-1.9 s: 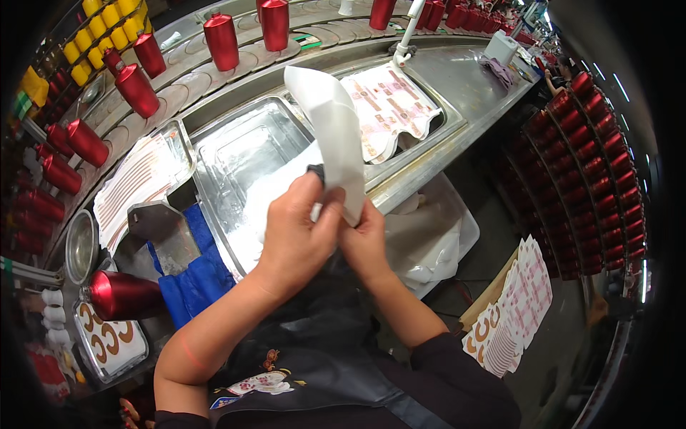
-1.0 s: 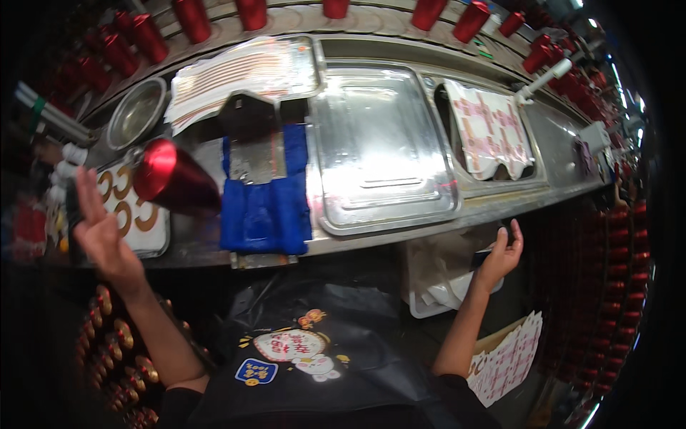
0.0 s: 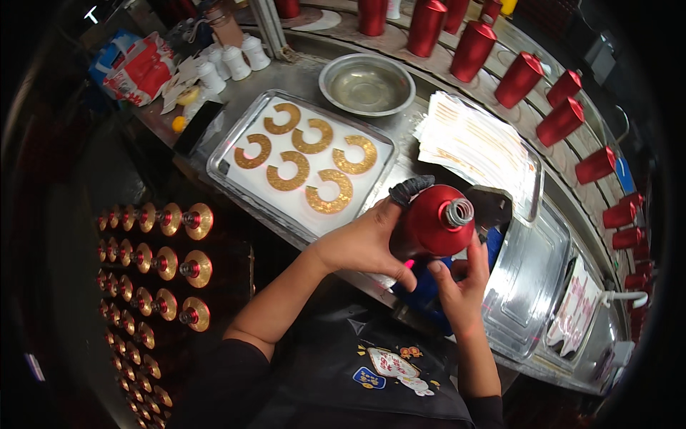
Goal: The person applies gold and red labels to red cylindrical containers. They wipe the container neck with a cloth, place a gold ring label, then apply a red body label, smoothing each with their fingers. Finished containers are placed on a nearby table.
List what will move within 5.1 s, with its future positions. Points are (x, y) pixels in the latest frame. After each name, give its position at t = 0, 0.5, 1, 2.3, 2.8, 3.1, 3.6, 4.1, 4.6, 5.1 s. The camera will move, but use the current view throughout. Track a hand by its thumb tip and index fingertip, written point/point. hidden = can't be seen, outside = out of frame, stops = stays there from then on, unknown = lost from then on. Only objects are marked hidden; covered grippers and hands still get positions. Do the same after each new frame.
gold C-shaped ring label: (282, 118) (282, 118) (274, 112) (274, 105) (273, 73) (331, 83) (466, 316) (458, 246) (445, 233) (442, 233)
gold C-shaped ring label: (312, 135) (312, 135) (292, 130) (294, 122) (315, 130) stops
left hand: (413, 286)/(421, 197) (271, 129)/(249, 118) (252, 116)/(249, 113) (264, 91)/(261, 94) (265, 63)/(264, 66) (325, 58)/(314, 57) (439, 298)/(442, 266) (414, 237)/(399, 209) (430, 234)/(428, 179) (430, 229)/(429, 178)
right hand: (429, 263)/(467, 218) (468, 270)/(492, 233) (463, 273)/(483, 239) (290, 156)/(292, 144) (296, 156)/(296, 152) (295, 207)/(302, 170) (469, 315)/(465, 279) (468, 247)/(495, 186) (456, 239)/(501, 191) (455, 240)/(493, 192)

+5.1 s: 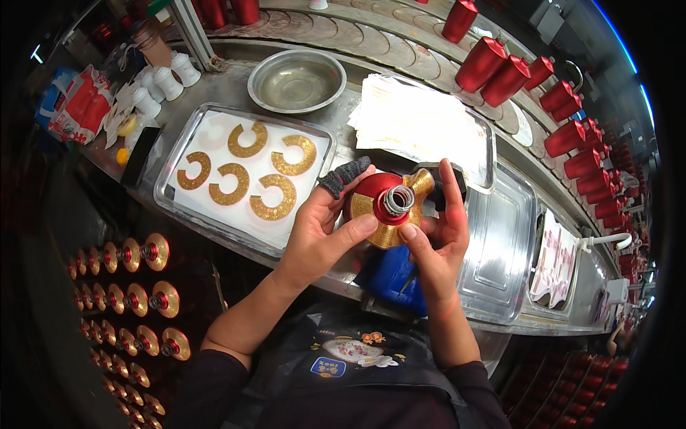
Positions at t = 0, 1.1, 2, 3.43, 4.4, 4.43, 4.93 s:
red bottle: (383, 206) hidden (382, 208) (383, 207) (377, 222) (376, 222) (377, 232)
gold C-shaped ring label: (388, 222) (385, 223) (385, 224) (389, 222) (375, 234) (375, 234) (374, 243)
right hand: (405, 226)/(440, 168) (413, 217)/(437, 163) (404, 219)/(432, 159) (402, 213)/(429, 155) (407, 209)/(421, 153) (408, 210)/(422, 153) (405, 218)/(422, 160)

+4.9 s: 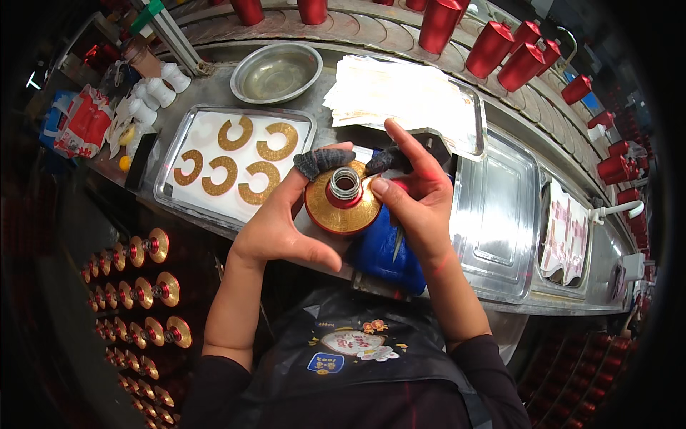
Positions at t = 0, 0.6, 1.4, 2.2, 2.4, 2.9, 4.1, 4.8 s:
dark blue scraper: (398, 247) (392, 266) (395, 262) (393, 243) (409, 261) (399, 249) (389, 218) (375, 223)
left hand: (348, 250)/(345, 159) (352, 214)/(351, 159) (356, 212)/(352, 172) (357, 211)/(351, 169) (360, 211)/(352, 170) (361, 209)/(353, 173) (358, 244)/(345, 172) (353, 246)/(346, 175)
right hand: (374, 184)/(389, 126) (366, 216)/(373, 181) (363, 207)/(371, 184) (362, 178)/(367, 179) (378, 189)/(371, 180) (369, 185)/(369, 181) (390, 236)/(391, 224) (391, 239)/(387, 231)

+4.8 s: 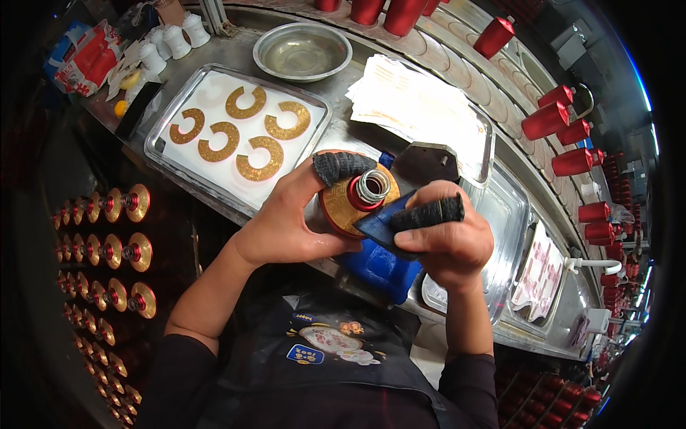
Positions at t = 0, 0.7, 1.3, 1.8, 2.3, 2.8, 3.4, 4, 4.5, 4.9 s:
red bottle: (356, 199) (363, 194) (367, 197) (360, 196) (347, 195) (339, 189) (328, 202) (330, 203) (334, 202) (335, 205)
gold C-shaped ring label: (349, 212) (364, 209) (358, 204) (352, 206) (339, 206) (340, 203) (331, 217) (328, 219) (335, 218) (334, 218)
dark blue scraper: (388, 227) (376, 245) (375, 233) (372, 234) (363, 232) (357, 238) (396, 182) (398, 207) (360, 133) (354, 139)
left hand: (354, 245)/(365, 172) (378, 232)/(350, 156) (372, 239)/(360, 168) (376, 238)/(356, 165) (365, 229)/(335, 160) (363, 221)/(326, 166) (332, 250)/(335, 162) (334, 251)/(323, 167) (325, 253)/(345, 151) (325, 252)/(347, 157)
right hand: (399, 246)/(400, 238) (382, 253)/(381, 248) (381, 246)/(381, 233) (377, 249)/(377, 234) (375, 251)/(374, 237) (366, 256)/(367, 243) (387, 178)/(400, 166) (388, 209)/(401, 196) (346, 140)/(354, 123) (344, 143)/(353, 129)

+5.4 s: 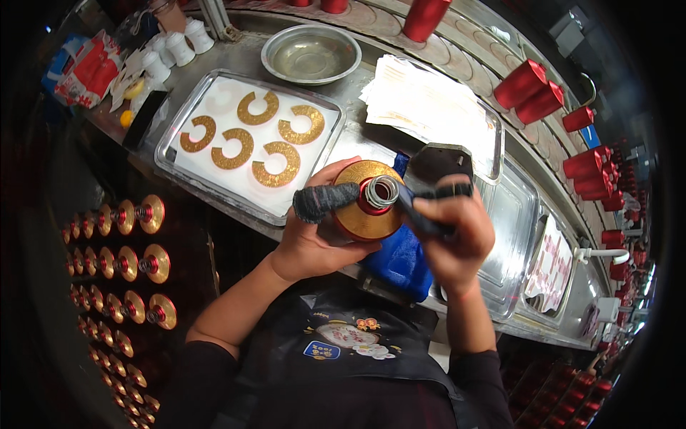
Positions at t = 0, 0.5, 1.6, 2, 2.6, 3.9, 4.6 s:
red bottle: (368, 202) (366, 192) (433, 227) stops
gold C-shaped ring label: (369, 218) (367, 200) (453, 178) (453, 178) (453, 178) hidden hidden
dark blue scraper: (420, 212) (368, 248) (459, 295) (463, 290) (485, 218) hidden (429, 336)
left hand: (376, 245)/(358, 169) (385, 232)/(341, 161) (438, 178)/(396, 150) (373, 62)/(345, 42) (447, 75)/(456, 60) (383, 275)/(380, 243) (391, 280)/(389, 213)
right hand: (408, 219)/(415, 206) (373, 266)/(360, 260) (458, 264)/(460, 241) (470, 259)/(467, 237) (502, 185)/(512, 156) (428, 294)/(430, 301) (432, 295)/(433, 301)

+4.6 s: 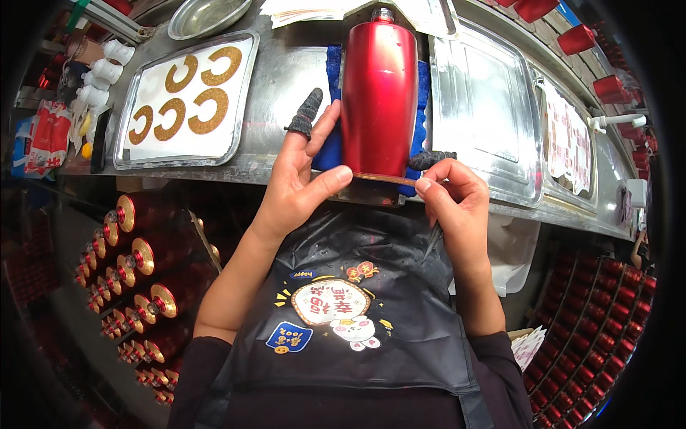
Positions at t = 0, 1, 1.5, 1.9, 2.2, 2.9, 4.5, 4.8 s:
left hand: (355, 177)/(324, 101) (359, 168)/(325, 107) (334, 157)/(321, 107) (357, 167)/(328, 109) (353, 170)/(329, 114) (347, 201)/(346, 181) (367, 188)/(392, 167) (369, 182)/(351, 128)
right hand: (419, 182)/(423, 190) (424, 175)/(425, 185) (422, 176)/(424, 186) (421, 175)/(423, 185) (421, 175)/(423, 183) (415, 175)/(420, 184) (408, 176)/(411, 178) (404, 181)/(408, 183)

